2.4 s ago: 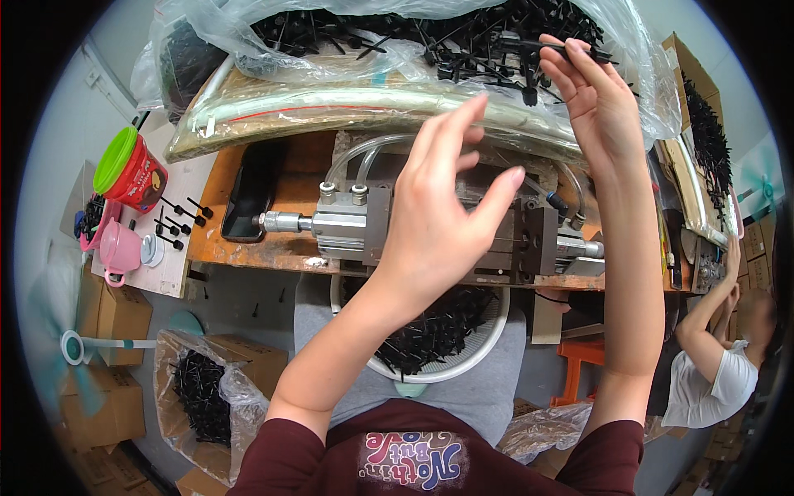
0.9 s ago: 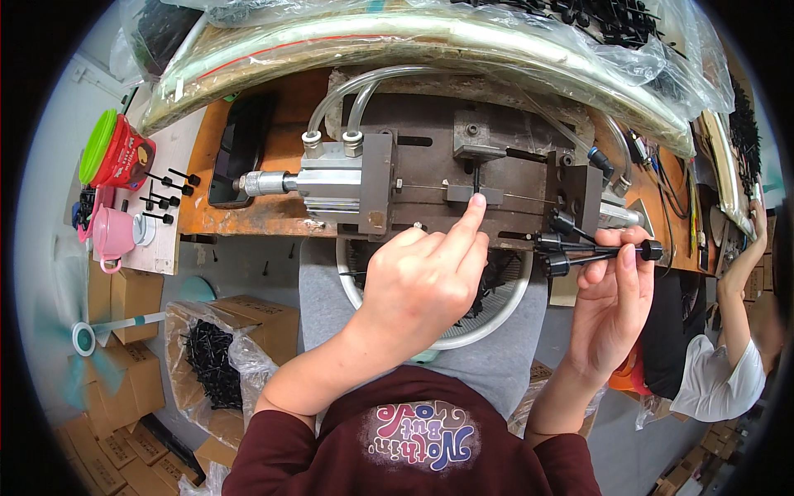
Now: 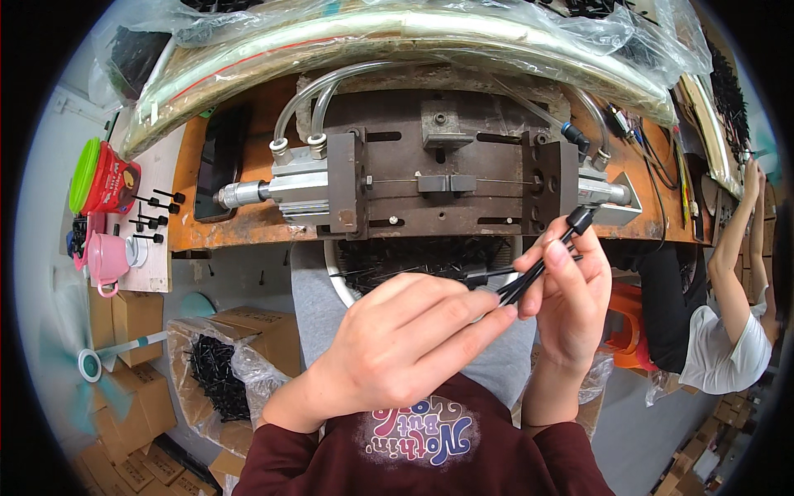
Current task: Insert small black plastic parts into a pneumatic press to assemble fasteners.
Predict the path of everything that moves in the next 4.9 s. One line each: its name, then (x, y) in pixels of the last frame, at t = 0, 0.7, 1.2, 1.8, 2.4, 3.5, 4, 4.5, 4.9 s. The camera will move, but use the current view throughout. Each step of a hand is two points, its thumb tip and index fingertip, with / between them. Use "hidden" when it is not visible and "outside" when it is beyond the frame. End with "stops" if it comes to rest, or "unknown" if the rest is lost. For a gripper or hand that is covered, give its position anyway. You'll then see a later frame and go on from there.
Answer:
bunch of black plastic pins: (533, 264) (587, 239) (564, 251) (534, 290) (478, 304) (397, 236) (450, 238) hidden hidden
black plastic pin: hidden hidden hidden hidden (580, 248) (449, 170) (450, 187) hidden hidden
black plastic pin: hidden hidden hidden hidden hidden hidden hidden (479, 226) (451, 177)
left hand: (481, 336)/(507, 318) (455, 273)/(461, 248) (443, 256)/(451, 233) (481, 366)/(502, 314) (456, 356)/(465, 316) (398, 305)/(383, 250) (423, 303)/(426, 258) (400, 305)/(393, 259) (411, 307)/(401, 273)
right hand: (551, 245)/(545, 233) (612, 245)/(617, 226) (595, 251)/(596, 234) (563, 257)/(549, 247) (601, 242)/(591, 229) (465, 255)/(460, 234) (435, 317)/(442, 284) (465, 281)/(476, 241) (454, 260)/(453, 239)

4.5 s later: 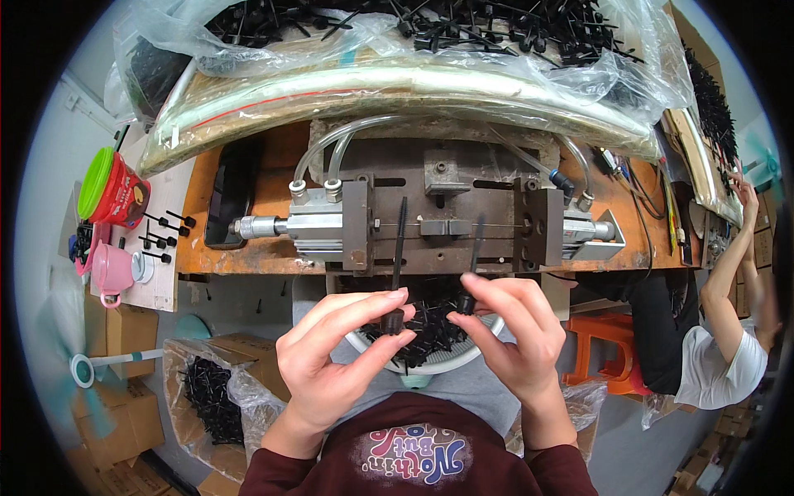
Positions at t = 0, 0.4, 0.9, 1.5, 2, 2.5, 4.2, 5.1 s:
bunch of black plastic pins: hidden hidden hidden hidden (469, 18) outside (550, 297) (549, 282)
black plastic pin: (473, 265) (448, 220) (450, 215) hidden hidden hidden hidden hidden
black plastic pin: (398, 265) (397, 270) (395, 267) (449, 217) (448, 210) (447, 215) hidden hidden
left hand: (402, 335)/(397, 295) (411, 337)/(404, 307) (406, 327)/(401, 295) (447, 295)/(450, 276) (449, 290)/(449, 271) (454, 302)/(451, 283) (451, 296)/(449, 279) (461, 385)/(464, 344)
right hand: (460, 314)/(471, 279) (450, 295)/(449, 276) (457, 289)/(458, 270) (469, 34)/(448, 25) (473, 46)/(474, 30) outside (550, 295)/(550, 281) (551, 281)/(545, 269)

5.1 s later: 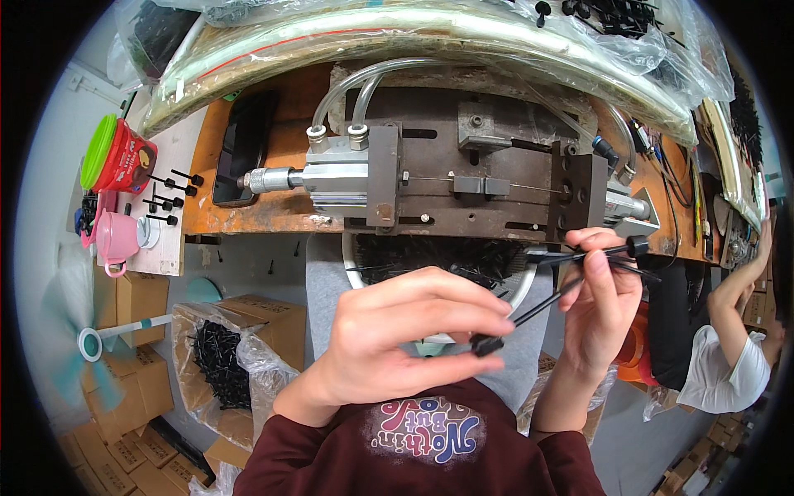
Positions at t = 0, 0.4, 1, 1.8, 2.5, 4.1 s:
bunch of black plastic pins: (588, 257) (605, 258) (576, 289) (592, 282) hidden hidden
black plastic pin: (524, 317) (483, 185) (482, 186) hidden hidden hidden
black plastic pin: hidden hidden hidden (483, 176) (482, 221) hidden
black plastic pin: hidden hidden hidden hidden (584, 268) (481, 174)
left hand: (490, 363)/(500, 318) (475, 268)/(478, 247) (498, 292)/(500, 250) (473, 259)/(478, 234) (490, 318)/(508, 294) (480, 260)/(483, 239)
right hand: (591, 256)/(584, 242) (591, 266)/(601, 246) (559, 279)/(568, 258) (579, 276)/(585, 265) (560, 261)/(544, 261) (519, 9)/outside

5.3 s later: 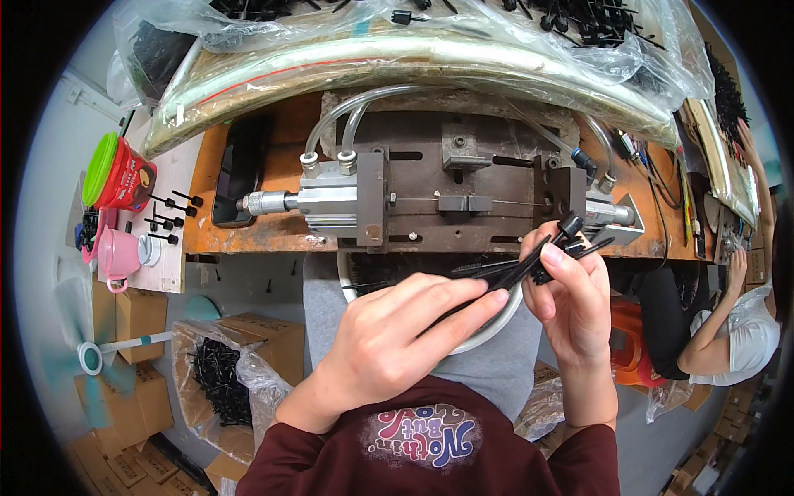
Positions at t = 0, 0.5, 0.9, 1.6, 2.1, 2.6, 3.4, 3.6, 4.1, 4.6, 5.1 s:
bunch of black plastic pins: (533, 260) (569, 266) (571, 272) (599, 264) (568, 297) (565, 292) (522, 283) (556, 274) (540, 303) hidden hidden
black plastic pin: hidden hidden hidden hidden hidden hidden hidden (467, 220) (466, 193) (464, 230) hidden
black plastic pin: hidden hidden hidden hidden hidden hidden hidden hidden hidden (481, 244) (467, 192)
black plastic pin: hidden hidden hidden hidden hidden hidden hidden hidden hidden (522, 300) (553, 279)
left hand: (470, 326)/(491, 299) (465, 280)/(463, 259) (463, 275)/(469, 246) (462, 286)/(463, 262) (474, 283)/(476, 249) (464, 290)/(474, 258) (499, 334)/(504, 296) (469, 299)/(472, 267) (467, 275)/(466, 249) (468, 307)/(478, 283) (463, 272)/(467, 248)
right hand: (551, 248)/(537, 240) (593, 260)/(584, 250) (613, 258)/(597, 252) (614, 277)/(620, 259) (535, 294)/(554, 279) (536, 274)/(552, 255) (503, 297)/(507, 269) (522, 284)/(564, 268) (506, 332)/(555, 250) (530, 315)/(539, 260) (524, 351)/(552, 316)

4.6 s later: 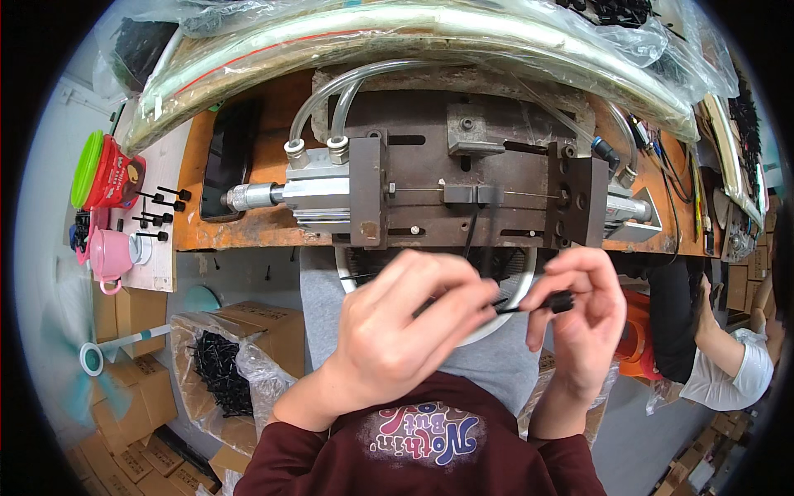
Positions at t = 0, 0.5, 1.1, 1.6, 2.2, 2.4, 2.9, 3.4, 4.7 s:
black plastic pin: (491, 242) (475, 182) hidden hidden hidden hidden hidden hidden hidden
black plastic pin: (536, 306) (571, 286) (476, 197) (478, 185) hidden hidden hidden hidden hidden
black plastic pin: hidden hidden hidden outside outside (466, 1) (479, 203) (475, 178) hidden
left hand: (475, 310)/(488, 287) (470, 270)/(475, 245) (447, 368)/(453, 347) (475, 327)/(477, 295) outside outside (455, 289)/(467, 250) (475, 266)/(477, 244) (352, 284)/(347, 267)
right hand: (544, 325)/(555, 261) (536, 364)/(568, 327) (486, 278)/(489, 258) (487, 272)/(486, 241) (680, 117)/(672, 99) (667, 53)/(661, 42) unknown

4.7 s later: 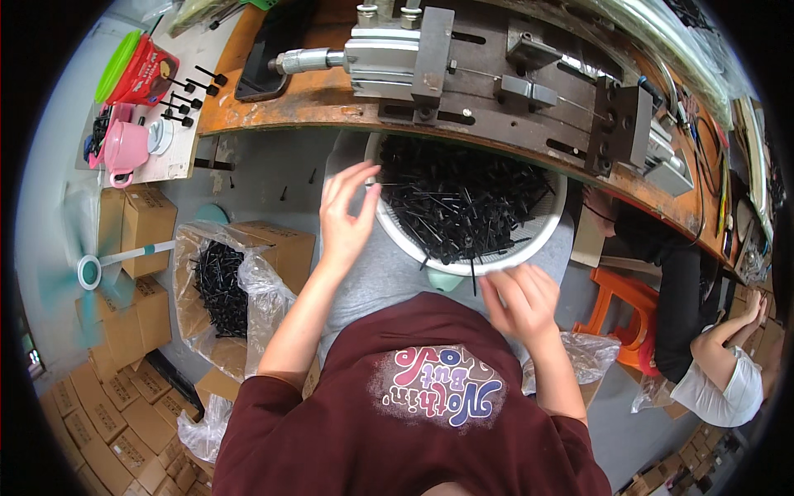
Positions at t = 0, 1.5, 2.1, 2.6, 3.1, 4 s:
large clear plastic bag of pins: (689, 31) (689, 31) (689, 31) hidden hidden outside
left hand: (377, 189)/(375, 170) (367, 212)/(354, 175) unknown
right hand: (487, 281)/(491, 276) (443, 287)/(445, 275) (492, 276)/(498, 259) unknown

